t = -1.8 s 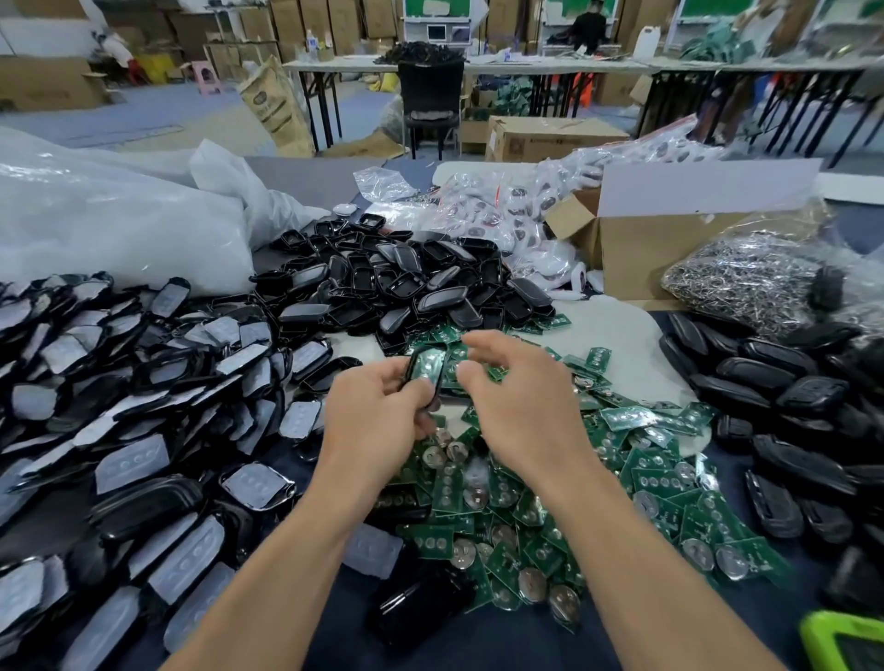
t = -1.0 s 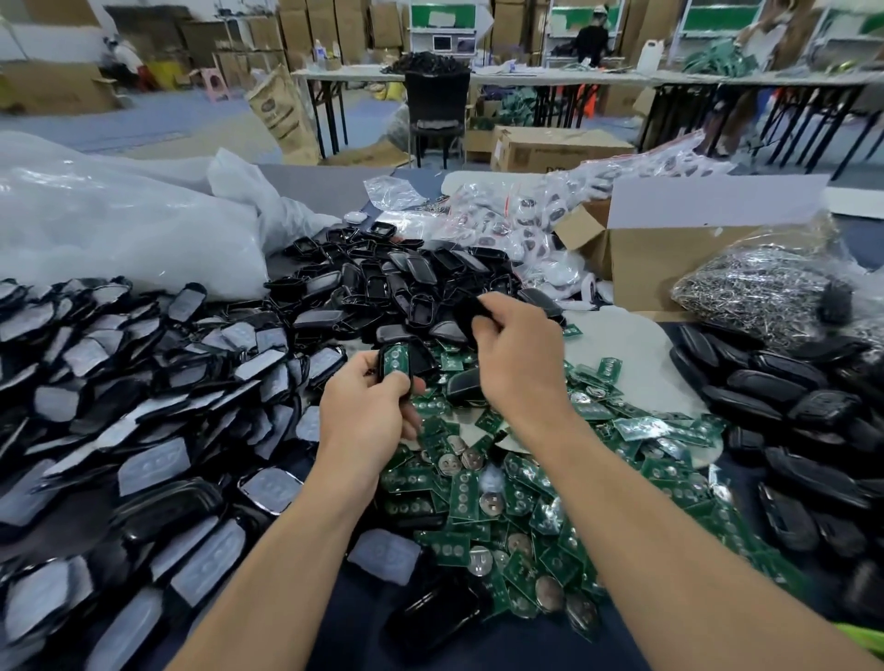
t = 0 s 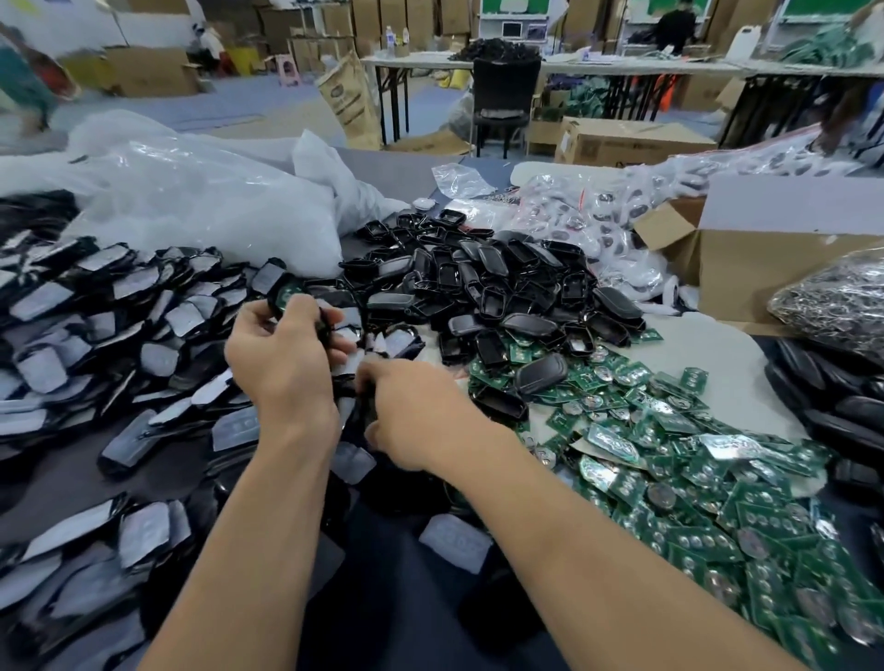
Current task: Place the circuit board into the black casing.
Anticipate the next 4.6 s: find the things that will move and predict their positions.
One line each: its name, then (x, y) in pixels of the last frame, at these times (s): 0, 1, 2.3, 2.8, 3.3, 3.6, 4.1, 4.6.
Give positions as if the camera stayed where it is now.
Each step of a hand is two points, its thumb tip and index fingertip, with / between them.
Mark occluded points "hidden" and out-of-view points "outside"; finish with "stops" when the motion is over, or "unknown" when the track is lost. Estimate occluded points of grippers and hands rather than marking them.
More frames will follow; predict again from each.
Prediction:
black key fob casing: (293, 304) (551, 402) (525, 387) (552, 412) (520, 387) (520, 385) (513, 388) (522, 403)
green circuit board: (289, 296) (552, 406) (524, 388) (552, 415) (520, 388) (520, 387) (512, 389) (523, 398)
black cover with grey button pad: (366, 397) (597, 442) (607, 411) (632, 408) (611, 407) (611, 411) (595, 432) (605, 418)
left hand: (311, 313)/(298, 312) (560, 417)/(569, 413) (576, 405)/(564, 399) (605, 424)/(620, 412) (571, 413)/(570, 405) (572, 410)/(566, 401) (561, 413)/(555, 421) (543, 350)/(573, 390)
right hand: (380, 417)/(365, 385) (607, 445)/(592, 427) (603, 433)/(596, 390) (632, 413)/(614, 393) (613, 418)/(620, 418) (642, 422)/(664, 437) (564, 454)/(576, 412) (598, 430)/(595, 389)

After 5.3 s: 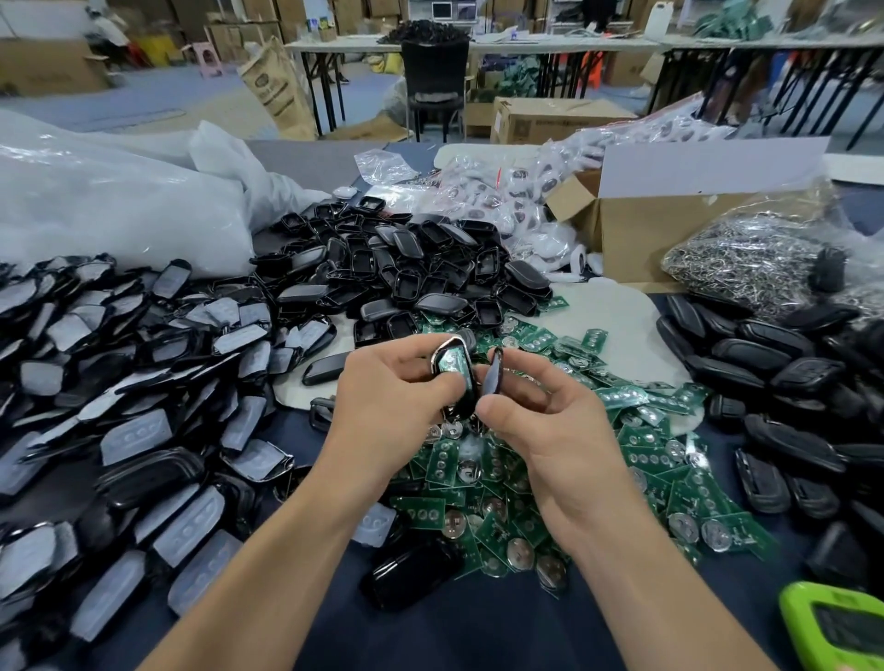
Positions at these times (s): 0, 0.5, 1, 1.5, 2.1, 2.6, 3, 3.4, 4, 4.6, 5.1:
black key fob casing: (453, 371) (470, 382) (476, 385) (483, 394) (477, 397) (473, 399) (474, 406) (465, 411) (480, 413) (482, 411) (489, 367)
black cover with grey button pad: (492, 378) (485, 381) (486, 386) (490, 394) (481, 397) (478, 399) (478, 404) (468, 408) (481, 410) (483, 408) (492, 363)
left hand: (462, 378)/(466, 338) (467, 384)/(484, 341) (473, 400)/(480, 355) (478, 409)/(482, 368) (477, 420)/(486, 375) (475, 391)/(478, 362) (472, 388)/(476, 371) (466, 380)/(462, 363) (468, 392)/(485, 389) (482, 382)/(495, 381) (495, 374)/(508, 354)
right hand: (473, 411)/(488, 358) (463, 410)/(484, 352) (456, 421)/(473, 363) (459, 430)/(474, 371) (454, 443)/(456, 390) (445, 433)/(453, 386) (446, 420)/(455, 380) (469, 399)/(463, 382) (479, 413)/(482, 389) (476, 407)/(486, 385) (499, 384)/(494, 365)

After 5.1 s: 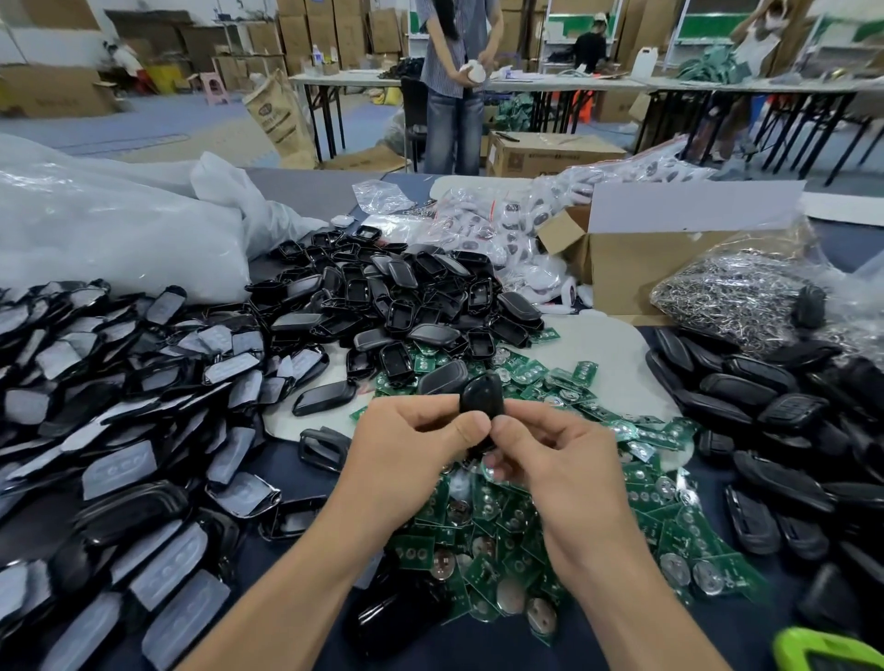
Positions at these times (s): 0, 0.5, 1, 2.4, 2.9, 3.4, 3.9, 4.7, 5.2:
black key fob casing: (481, 403) (477, 411) (475, 421) hidden hidden hidden hidden hidden hidden
black cover with grey button pad: (483, 398) (481, 409) (479, 417) hidden hidden hidden hidden hidden hidden
black key fob casing: (442, 378) (442, 378) (442, 378) (442, 378) (432, 390) (499, 408) (510, 410) (459, 424) (446, 431)
green circuit board: hidden hidden hidden hidden hidden hidden hidden (462, 406) (504, 391)
left hand: (487, 409)/(499, 390) (481, 404)/(508, 393) (467, 392)/(497, 398) (464, 402)/(451, 357) (365, 405)/(374, 361) (409, 391)/(403, 350) (510, 490)/(491, 397) (446, 405)/(462, 375) (456, 438)/(445, 408)
right hand: (490, 419)/(485, 400) (472, 437)/(451, 423) (466, 442)/(449, 432) (645, 396)/(636, 351) (460, 405)/(416, 365) (499, 399)/(494, 396) (506, 406)/(508, 401) (468, 415)/(458, 409) (507, 401)/(485, 368)

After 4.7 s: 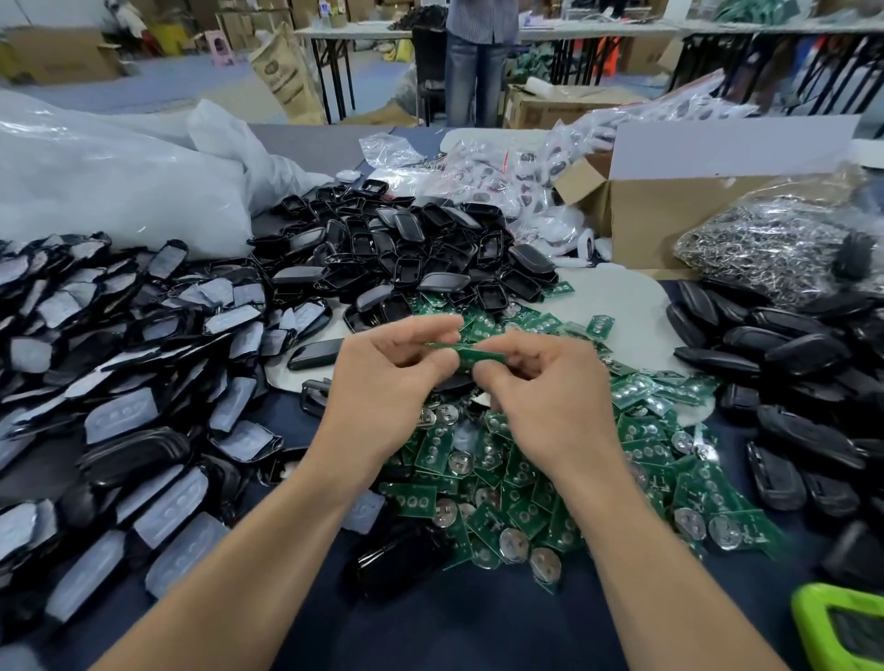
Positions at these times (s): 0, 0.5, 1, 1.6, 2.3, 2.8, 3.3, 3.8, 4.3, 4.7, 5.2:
black key fob casing: (463, 371) (451, 382) (468, 365) (462, 354) (481, 351) (480, 348) (469, 355) (467, 361) (479, 337) (482, 341) (474, 347)
green circuit board: (467, 354) (512, 339) (517, 343) (499, 348) (486, 350) (485, 350) (473, 358) (471, 364) (482, 335) (485, 339) (477, 345)
left hand: (451, 354)/(467, 322) (462, 390)/(450, 361) (471, 388)/(469, 342) (470, 379)/(463, 332) (482, 380)/(475, 332) (480, 373)/(469, 330) (468, 364)/(467, 337) (467, 368)/(479, 357) (468, 349)/(485, 354) (305, 314)/(316, 282) (292, 329)/(287, 321)
right hand: (473, 364)/(462, 356) (516, 351)/(492, 315) (507, 342)/(500, 319) (514, 351)/(512, 342) (501, 343)/(506, 340) (501, 342)/(507, 355) (483, 346)/(503, 375) (485, 358)/(474, 356) (470, 357)/(458, 335) (489, 352)/(478, 342) (482, 355)/(457, 340)

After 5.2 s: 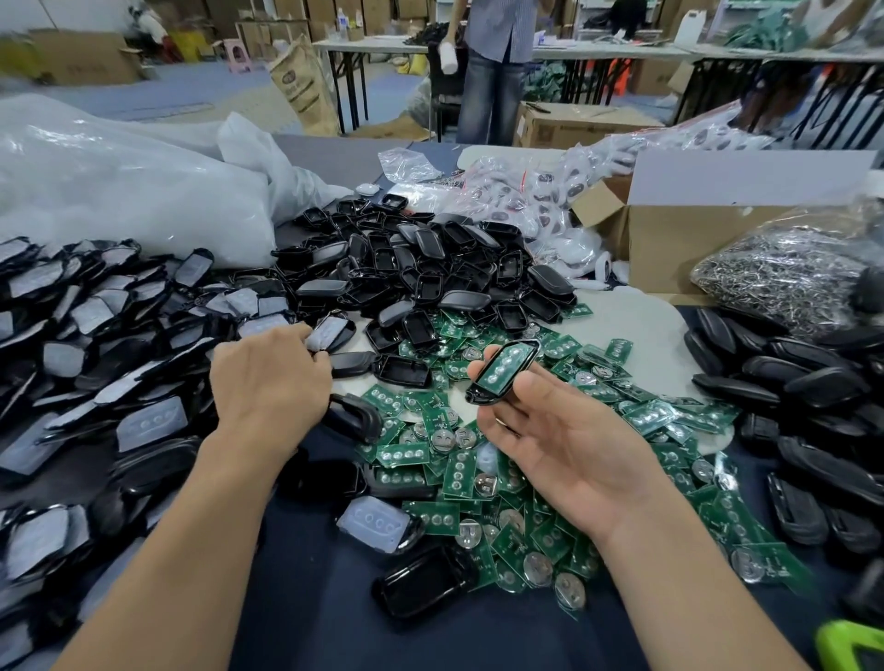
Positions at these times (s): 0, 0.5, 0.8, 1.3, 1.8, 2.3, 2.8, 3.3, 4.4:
black key fob casing: (503, 371) (501, 373) (505, 370) (504, 374) (519, 371) (534, 360) (520, 369) (514, 372) (505, 370)
green circuit board: (504, 368) (502, 370) (506, 367) (505, 371) (524, 366) (537, 357) (522, 366) (515, 369) hidden
black cover with grey button pad: hidden hidden (423, 347) (450, 369) (485, 385) (459, 372) (463, 375) (454, 371) (490, 370)
left hand: (317, 342)/(311, 334) (368, 325)/(379, 319) (410, 326)/(422, 301) (422, 330)/(435, 318) (464, 367)/(491, 349) (466, 370)/(483, 348) (472, 379)/(492, 353) (455, 365)/(465, 338) (478, 381)/(523, 353)
right hand: (510, 378)/(483, 362) (507, 381)/(490, 363) (506, 380)/(492, 362) (502, 386)/(480, 370) (527, 370)/(486, 358) (538, 371)/(521, 354) (520, 378)/(499, 352) (517, 381)/(498, 358) (491, 393)/(494, 356)

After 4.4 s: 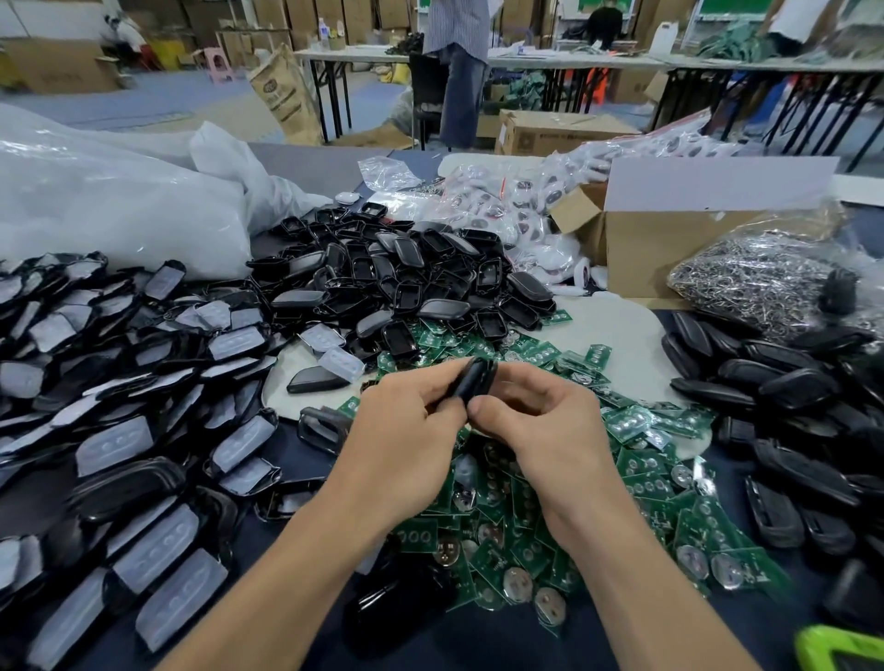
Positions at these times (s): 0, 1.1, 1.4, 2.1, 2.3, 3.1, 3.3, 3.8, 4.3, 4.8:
black key fob casing: (482, 380) (481, 384) (477, 384) (477, 399) (464, 393) (468, 389) (472, 387) (468, 386) (479, 396) (476, 399)
black cover with grey button pad: (467, 380) (471, 384) (470, 383) (471, 399) (460, 395) (465, 391) (469, 390) (467, 389) (476, 397) (473, 400)
left hand: (456, 392)/(500, 363) (480, 420)/(501, 367) (482, 418)/(494, 371) (466, 391)/(486, 353) (446, 378)/(458, 360) (450, 377)/(452, 349) (459, 379)/(457, 356) (458, 383)/(454, 359) (461, 389)/(473, 365) (471, 393)/(494, 358)
right hand: (468, 404)/(470, 366) (481, 407)/(469, 372) (484, 398)/(478, 363) (476, 405)/(455, 389) (461, 404)/(453, 379) (480, 392)/(472, 366) (483, 395)/(479, 367) (482, 384)/(481, 349) (478, 398)/(471, 367) (474, 405)/(462, 379)

